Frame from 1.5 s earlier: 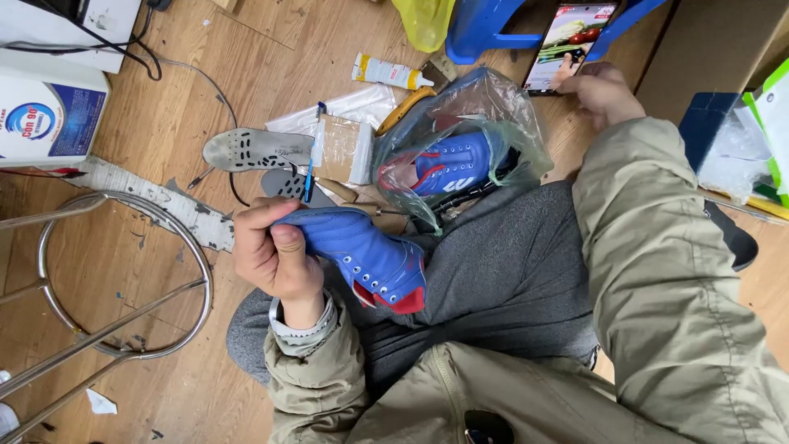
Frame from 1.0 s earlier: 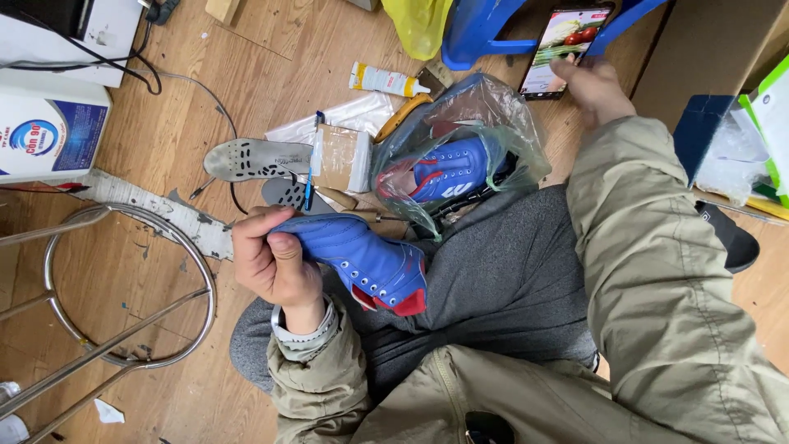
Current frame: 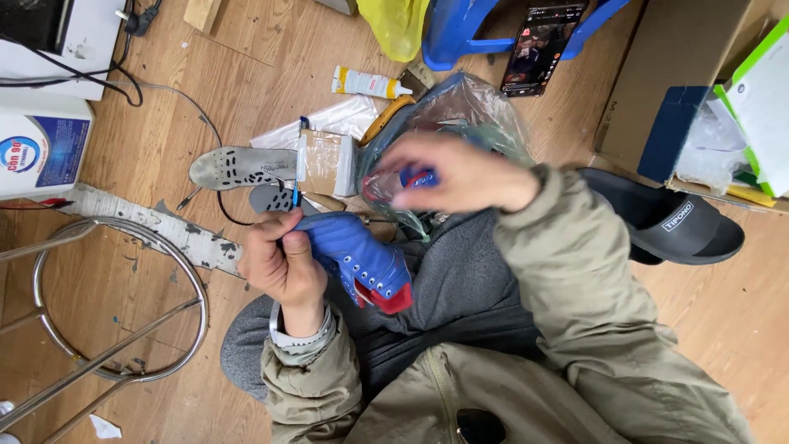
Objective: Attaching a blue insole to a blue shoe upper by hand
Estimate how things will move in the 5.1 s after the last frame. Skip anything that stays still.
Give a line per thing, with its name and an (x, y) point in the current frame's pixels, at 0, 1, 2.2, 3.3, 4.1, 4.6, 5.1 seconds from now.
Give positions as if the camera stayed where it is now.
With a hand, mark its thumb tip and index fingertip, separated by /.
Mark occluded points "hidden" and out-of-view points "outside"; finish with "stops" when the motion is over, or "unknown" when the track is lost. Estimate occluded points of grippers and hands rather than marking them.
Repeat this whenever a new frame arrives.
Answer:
blue shoe with red lining: (355, 257) (350, 230) (375, 257) (384, 276) (377, 261) (382, 248) (364, 244)
left hand: (294, 228)/(301, 215) (293, 197)/(304, 184) (365, 280)/(388, 213) (366, 282)/(386, 229) (376, 293)/(390, 224) (382, 277)/(388, 226) (348, 211)/(321, 217)
right hand: (393, 195)/(381, 170) (315, 182)/(326, 177) (351, 191)/(348, 181) (364, 213)/(373, 217) (363, 195)/(355, 180) (360, 171)/(359, 175) (334, 204)/(330, 184)

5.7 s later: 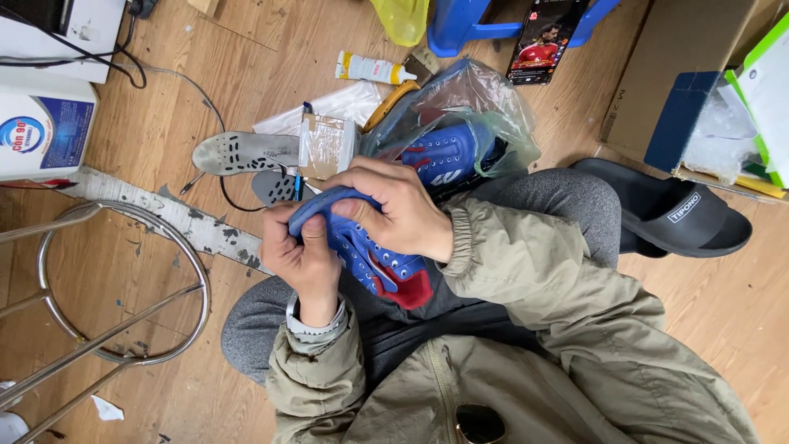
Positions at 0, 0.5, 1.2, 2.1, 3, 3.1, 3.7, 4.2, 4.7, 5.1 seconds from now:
blue shoe with red lining: (365, 249) (373, 264) (376, 266) (373, 256) (372, 261) (372, 247) (390, 271) (391, 249) (370, 249) (367, 249)
left hand: (316, 215)/(313, 213) (321, 225)/(330, 209) (320, 225)/(328, 216) (333, 226)/(333, 216) (352, 221)/(368, 213) (345, 228)/(356, 200) (396, 233)/(378, 232) (375, 222)/(362, 230) (309, 237)/(313, 234) (312, 228)/(314, 226)
right hand: (331, 202)/(328, 195) (329, 228)/(344, 218) (327, 237)/(335, 222) (345, 220)/(346, 206) (348, 231)/(353, 212) (359, 213)/(359, 193) (347, 234)/(356, 227) (354, 201)/(359, 195) (335, 213)/(344, 212) (331, 223)/(334, 218)

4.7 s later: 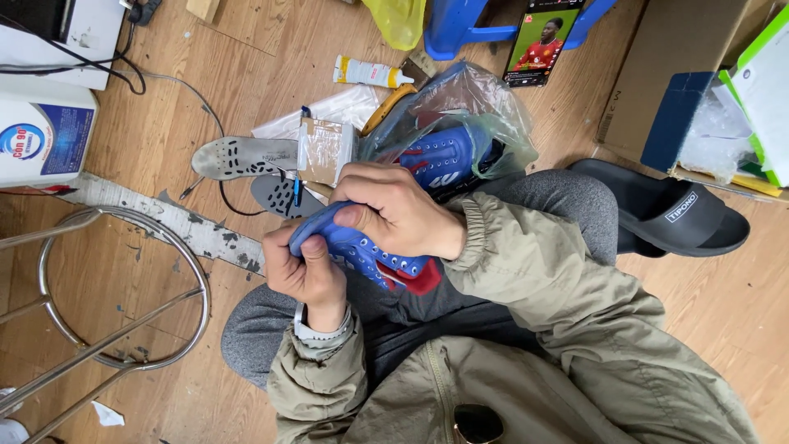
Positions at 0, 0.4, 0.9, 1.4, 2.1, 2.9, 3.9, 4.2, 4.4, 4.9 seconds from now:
blue shoe with red lining: (366, 250) (364, 250) (352, 243) (323, 252) (341, 198) (286, 208) (350, 196) (350, 195) (353, 201) (344, 217)
left hand: (307, 239)/(311, 236) (309, 230)/(311, 228) (324, 232)/(318, 227) (233, 246)/(222, 241) (272, 269)/(256, 266) (184, 254)/(181, 256) (277, 273)/(262, 265) (281, 271)/(265, 263) (275, 279)/(262, 270) (266, 275)/(256, 270)
right hand: (330, 214)/(340, 214) (327, 225)/(331, 219) (329, 236)/(334, 218) (376, 252)/(331, 221) (393, 161)/(360, 107) (367, 203)/(334, 133) (394, 119)/(371, 109) (392, 128)/(366, 106) (399, 131)/(375, 117) (372, 178)/(359, 147)

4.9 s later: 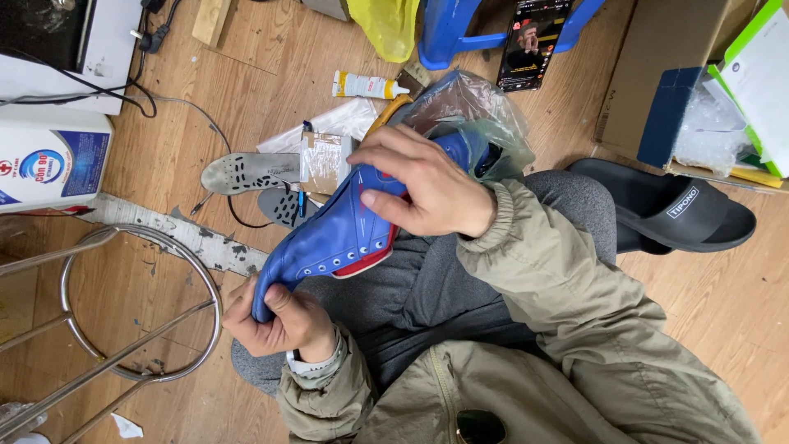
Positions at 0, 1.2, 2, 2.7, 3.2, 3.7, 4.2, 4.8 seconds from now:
blue shoe with red lining: (339, 229) (350, 193) (364, 195) (354, 177) (360, 209) (365, 246) (375, 245) (394, 260)
left hand: (266, 288)/(258, 283) (329, 224)/(335, 196) (363, 221)/(363, 214) (337, 217)/(349, 204) (334, 221)/(342, 224) (354, 220)/(355, 213) (363, 202)/(355, 212) (400, 221)/(383, 229)
right hand: (362, 192)/(349, 163) (360, 170)/(362, 182) (366, 199)/(370, 190) (359, 195)/(362, 194) (355, 192)/(361, 190) (352, 206)/(362, 195) (355, 205)/(354, 178) (369, 194)/(370, 193)

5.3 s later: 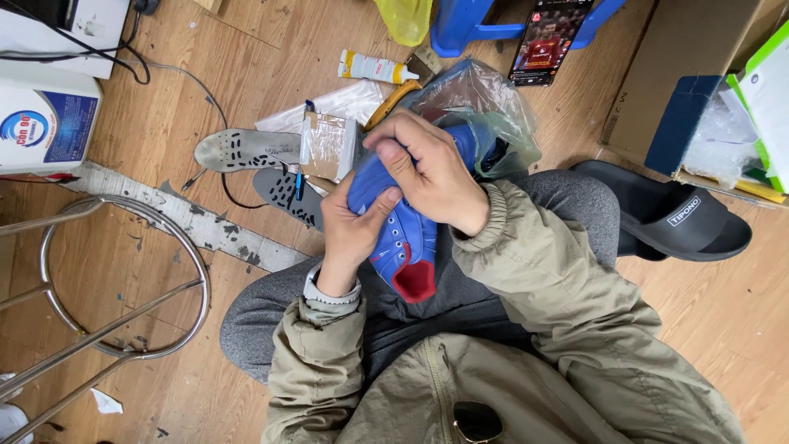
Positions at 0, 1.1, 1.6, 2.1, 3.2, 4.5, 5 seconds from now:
blue shoe with red lining: (394, 224) (389, 253) (382, 228) (380, 225) (334, 205) (276, 204) (292, 214)
left hand: (401, 190)/(389, 187) (377, 196)/(374, 207) (385, 196)/(371, 202) (380, 188)/(368, 197) (313, 181)/(299, 196) (251, 194)/(239, 203) (268, 212)/(256, 198)
right hand: (381, 140)/(368, 146) (341, 193)/(365, 187) (362, 166)/(369, 162) (365, 153)/(372, 164) (350, 195)/(347, 200) (363, 215)/(338, 186) (358, 217)/(346, 197)

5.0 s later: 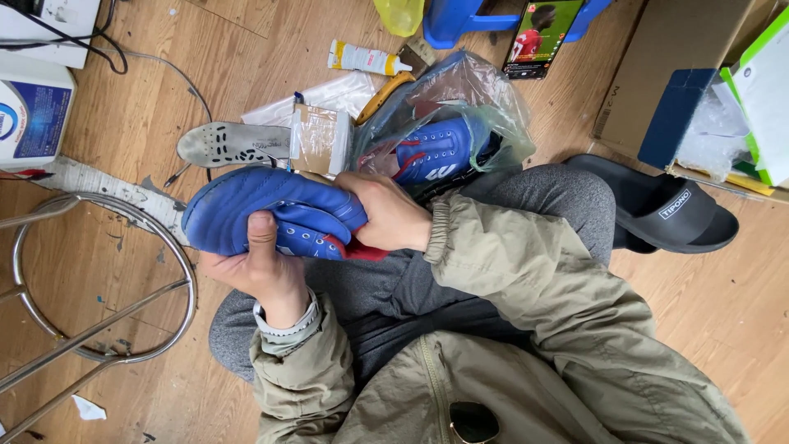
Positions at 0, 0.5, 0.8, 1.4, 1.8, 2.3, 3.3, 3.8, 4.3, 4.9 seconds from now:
blue shoe with red lining: (281, 216) (228, 212) (238, 214) (252, 216) (272, 223) (253, 219) (316, 210) (300, 217) (273, 231) (238, 307)
left hand: (256, 215)/(243, 200) (173, 210)/(163, 209) (189, 217)/(185, 210) (207, 219)/(192, 204) (246, 232)/(233, 223) (211, 220)/(204, 210) (282, 225)/(285, 205) (263, 227)/(250, 215) (228, 247)/(202, 241) (199, 311)/(189, 306)
right hand: (350, 218)/(338, 198) (325, 251)/(314, 178) (324, 225)/(322, 180) (355, 174)/(323, 166) (347, 163)/(327, 176) (364, 162)/(326, 168) (392, 148)/(371, 148) (373, 155)/(345, 159) (349, 160)/(320, 192) (351, 247)/(312, 283)

